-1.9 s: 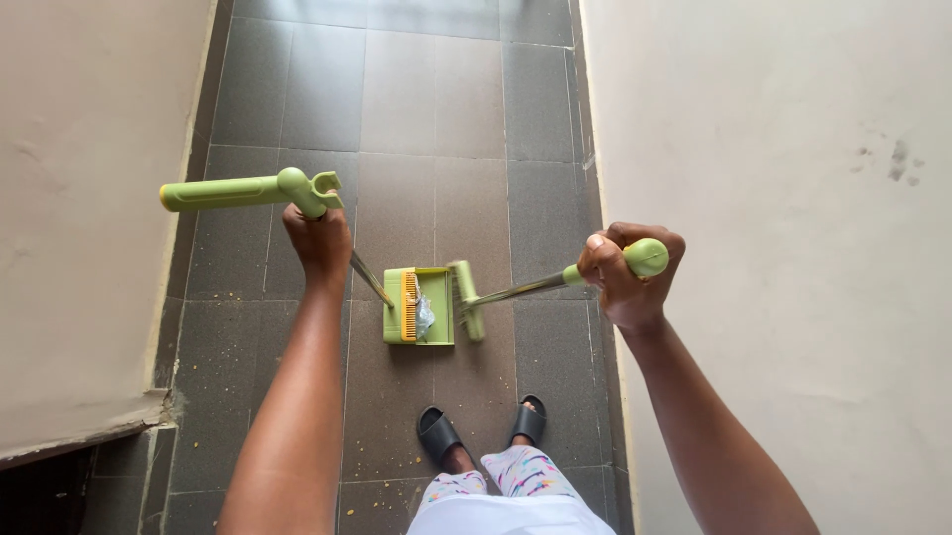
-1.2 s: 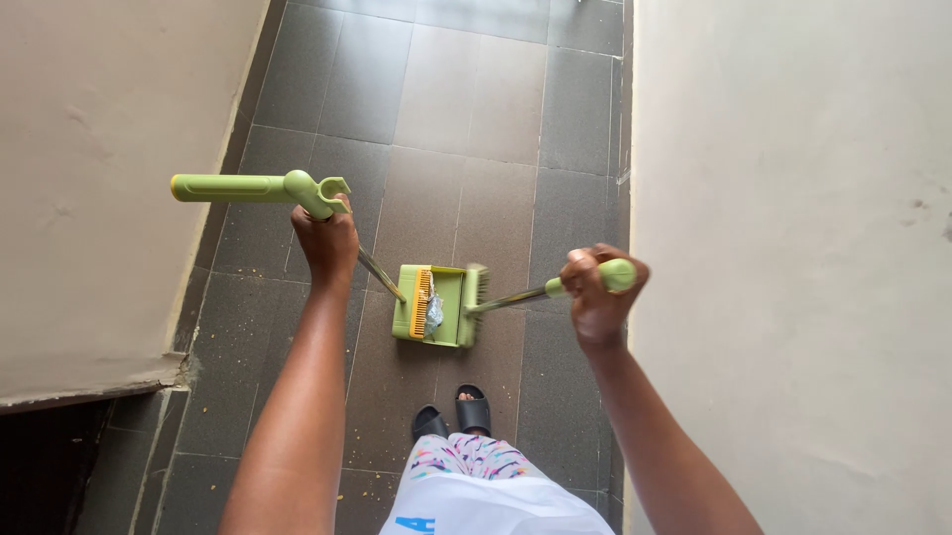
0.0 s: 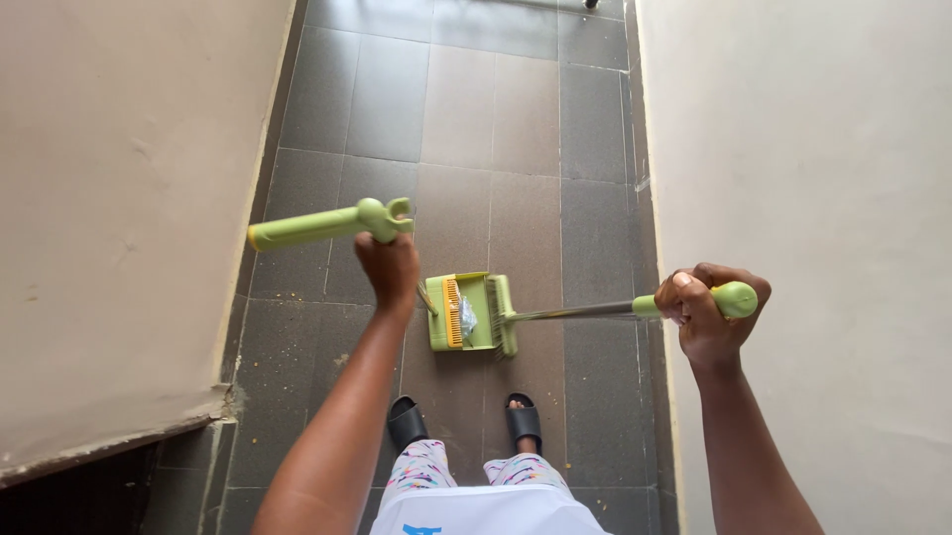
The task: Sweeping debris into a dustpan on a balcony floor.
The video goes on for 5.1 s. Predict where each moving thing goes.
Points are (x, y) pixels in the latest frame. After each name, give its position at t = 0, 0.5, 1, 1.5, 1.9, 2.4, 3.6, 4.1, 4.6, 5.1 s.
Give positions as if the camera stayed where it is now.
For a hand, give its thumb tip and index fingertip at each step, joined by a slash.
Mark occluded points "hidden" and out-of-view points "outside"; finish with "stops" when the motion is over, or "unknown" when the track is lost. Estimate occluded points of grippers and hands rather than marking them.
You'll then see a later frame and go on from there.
green long-handled dustpan: (448, 311) (356, 306) (348, 305) (362, 302) (375, 305) (367, 303) (210, 292) (189, 296) (136, 302) (152, 332)
green broom with metal shaft: (588, 311) (529, 301) (467, 282) (505, 265) (498, 281) (480, 278) (303, 286) (289, 274) (239, 274) (180, 215)
left hand: (394, 217)/(399, 234) (291, 196)/(304, 221) (287, 198)/(296, 224) (287, 196)/(299, 221) (270, 198)/(286, 223) (277, 196)/(291, 214) (122, 178)/(138, 208) (41, 179)/(67, 200) (28, 211)/(44, 244) outside/(12, 326)
right hand: (688, 278)/(692, 297) (554, 264)/(554, 276) (550, 230)/(563, 224) (505, 217)/(521, 244) (581, 229)/(590, 229) (471, 243)/(487, 269) (359, 253)/(369, 243) (343, 238)/(349, 228) (286, 230)/(289, 233) (187, 140)/(243, 153)

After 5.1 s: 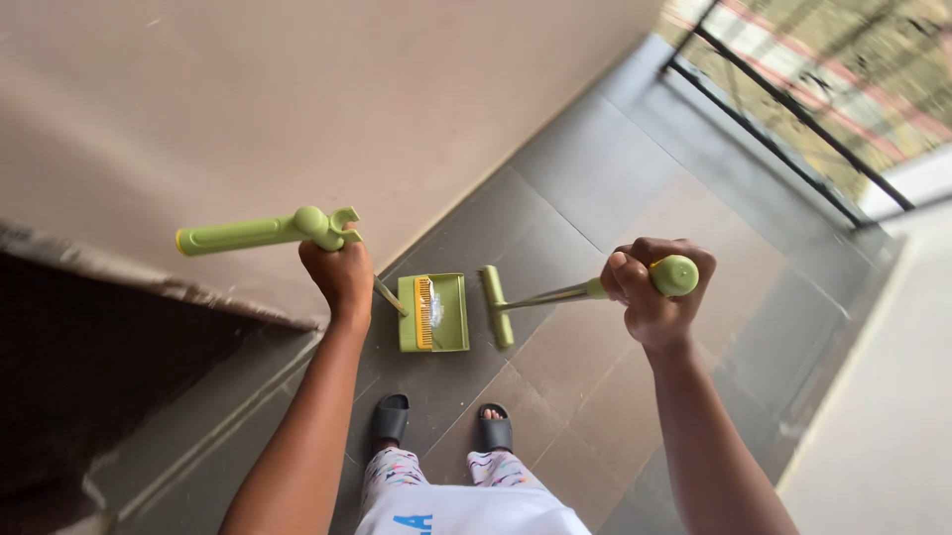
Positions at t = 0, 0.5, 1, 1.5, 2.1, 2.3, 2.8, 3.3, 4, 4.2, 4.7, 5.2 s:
green long-handled dustpan: (419, 312) (402, 375) (388, 385) (367, 371) (356, 359) (339, 358) (335, 353) (337, 357) (338, 364) (342, 361) (349, 363) (375, 378)
green broom with metal shaft: (562, 294) (538, 312) (494, 323) (470, 265) (429, 273) (447, 238) (391, 256) (423, 234) (389, 272) (407, 256) (394, 270) (481, 314)
left hand: (347, 221)/(353, 244) (288, 343)/(304, 346) (271, 359)/(266, 348) (255, 313)/(263, 324) (237, 317)/(245, 320) (230, 310)/(231, 311) (222, 298)/(225, 309) (215, 293)/(230, 313) (220, 303)/(237, 319) (216, 300)/(236, 322) (226, 309)/(242, 321) (249, 321)/(265, 337)
right hand: (622, 256)/(655, 296) (543, 283)/(558, 305) (533, 268)/(565, 294) (443, 228)/(471, 246) (435, 206)/(473, 230) (419, 175)/(454, 198) (386, 186)/(415, 196) (400, 160)/(435, 177) (388, 166)/(417, 186) (380, 164)/(417, 182) (378, 188)/(408, 202) (490, 203)/(542, 225)

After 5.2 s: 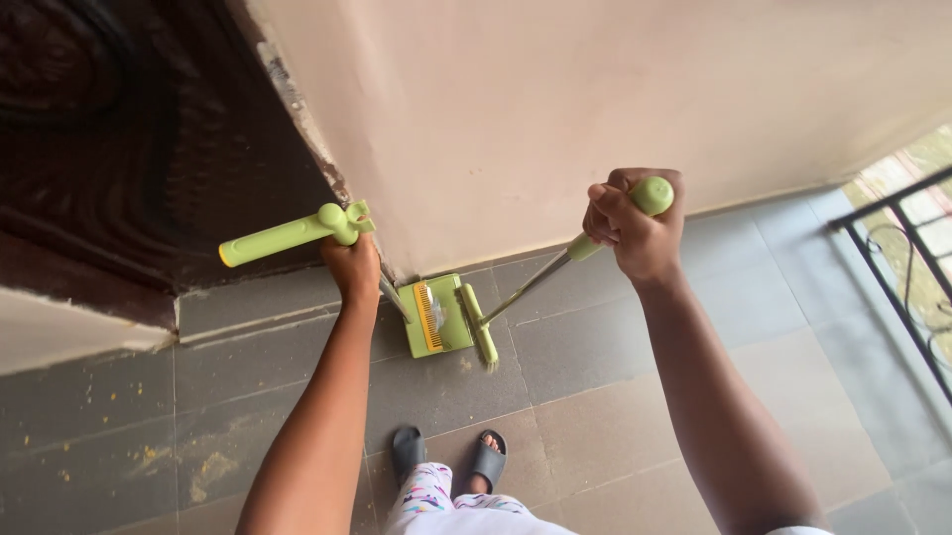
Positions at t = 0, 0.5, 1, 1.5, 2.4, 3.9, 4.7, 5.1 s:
green long-handled dustpan: (424, 317) (453, 421) outside outside outside outside outside outside
green broom with metal shaft: (543, 273) (649, 512) outside outside outside outside outside outside
left hand: (365, 217)/(368, 236) (458, 232)/(433, 275) (652, 498)/(623, 525) outside outside outside outside outside
right hand: (596, 187)/(630, 225) (747, 432)/(775, 502) outside outside outside outside outside outside

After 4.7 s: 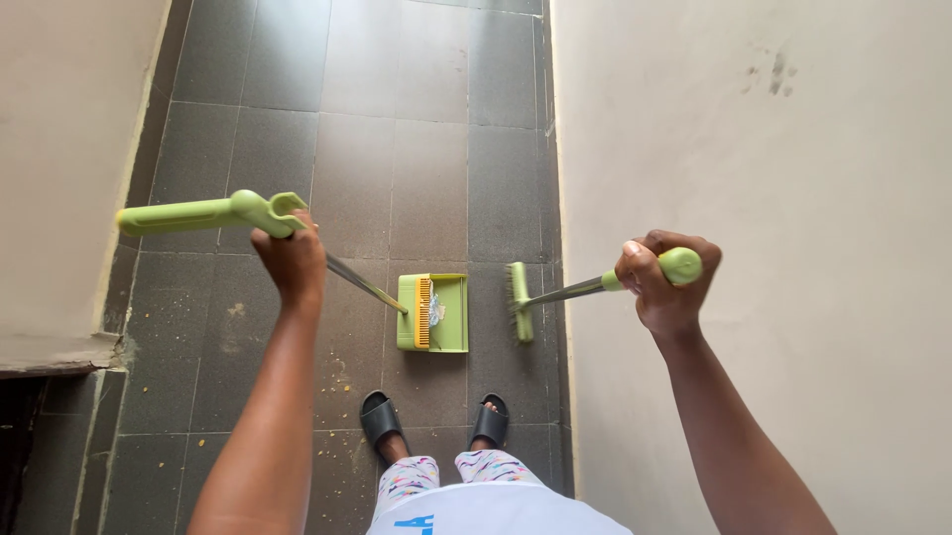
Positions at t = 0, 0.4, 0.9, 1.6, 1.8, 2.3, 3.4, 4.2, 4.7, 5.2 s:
green long-handled dustpan: (418, 312) (371, 315) (345, 312) (300, 326) (306, 328) (311, 333) (173, 324) (125, 330) (154, 329) (164, 329)
green broom with metal shaft: (577, 290) (497, 308) (452, 311) (358, 327) (378, 320) (412, 332) (280, 321) (203, 325) (163, 323) (244, 333)
left hand: (293, 210)/(307, 220) (267, 216)/(269, 229) (252, 210)/(260, 231) (229, 212)/(235, 243) (223, 212)/(236, 237) (234, 216)/(244, 242) (52, 206)/(74, 219) (62, 215)/(66, 240) (49, 214)/(65, 237) (40, 217)/(61, 246)
right hand: (635, 244)/(654, 284) (526, 264)/(531, 293) (511, 283)/(518, 283) (406, 292)/(422, 293) (412, 268)/(421, 293) (417, 286)/(429, 318) (297, 280)/(301, 308) (208, 287)/(216, 318) (234, 284)/(237, 279) (233, 294)/(247, 321)

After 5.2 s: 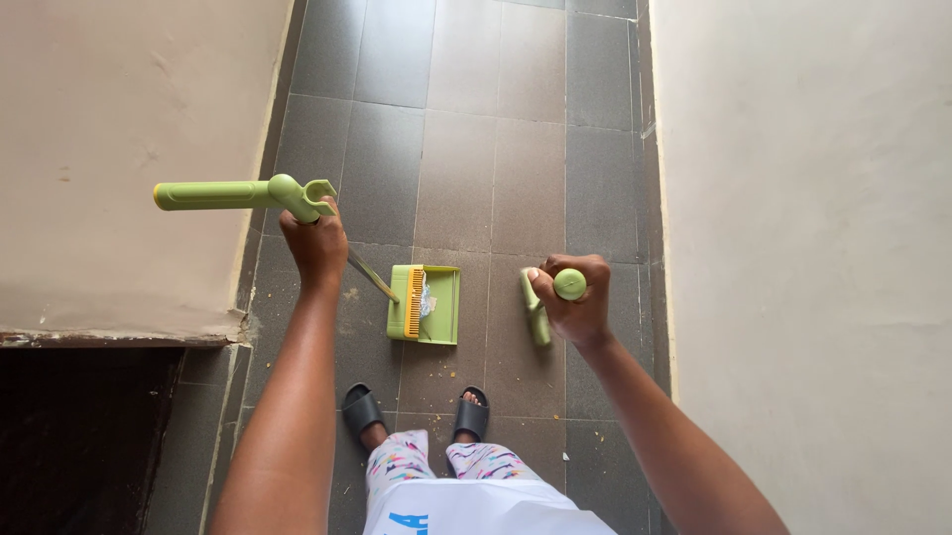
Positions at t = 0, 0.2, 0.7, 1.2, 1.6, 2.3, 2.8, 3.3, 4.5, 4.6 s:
green long-handled dustpan: (409, 302) (402, 306) (353, 298) (240, 286) (223, 292) (184, 294) (166, 303) (184, 329) (198, 397) (193, 402)
green broom with metal shaft: (541, 305) (502, 307) (476, 292) (380, 290) (245, 283) (255, 290) (211, 230) (245, 224) (184, 309) (174, 301)
left hand: (322, 195)/(336, 221) (321, 197)/(333, 216) (216, 168)/(238, 188) (139, 184)/(153, 203) (139, 176)/(151, 199) (81, 192)/(96, 218) (35, 233)/(60, 244) (30, 316)/(57, 323) (57, 465)/(72, 465) (49, 469)/(65, 466)
right hand: (534, 268)/(542, 294) (552, 261)/(556, 268) (518, 237)/(526, 275) (388, 249)/(391, 277) (315, 241)/(322, 234) (281, 262)/(289, 262) (249, 180)/(270, 194) (238, 193)/(274, 208) (170, 265)/(198, 270) (157, 231)/(191, 234)

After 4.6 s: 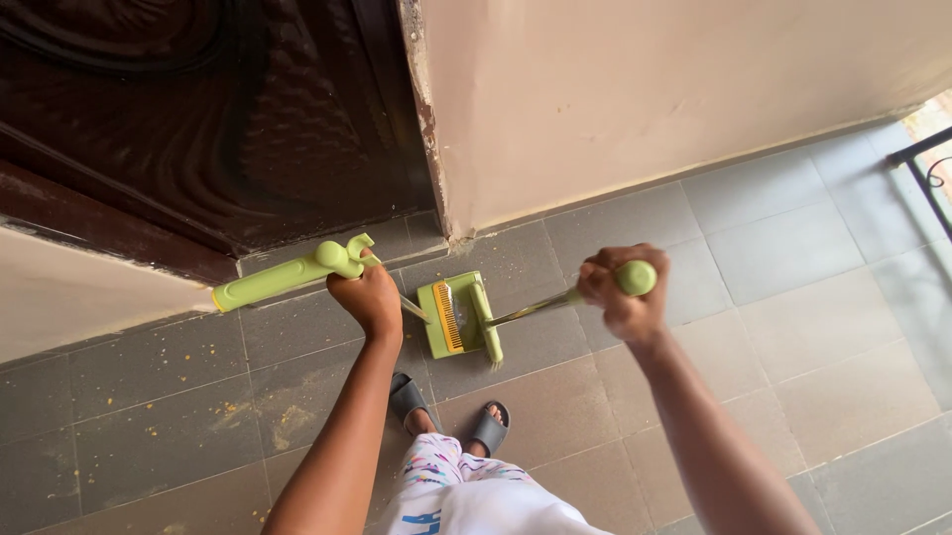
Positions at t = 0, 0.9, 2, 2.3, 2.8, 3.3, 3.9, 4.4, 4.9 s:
green long-handled dustpan: (440, 317) (408, 268) (403, 259) (411, 268) (432, 285) (436, 326) (480, 472) outside outside
green broom with metal shaft: (541, 305) (495, 230) (463, 213) (526, 219) (526, 281) (601, 392) outside outside outside
left hand: (366, 248)/(369, 256) (355, 189)/(361, 191) (352, 183)/(357, 180) (355, 184)/(353, 177) (377, 218)/(375, 213) (342, 210)/(348, 217) (461, 290)/(457, 318) (614, 517)/outside outside
right hand: (599, 272)/(608, 298) (544, 178)/(560, 202) (485, 177)/(501, 193) (558, 177)/(572, 202) (539, 245)/(558, 270) (723, 366)/(744, 422) outside outside outside

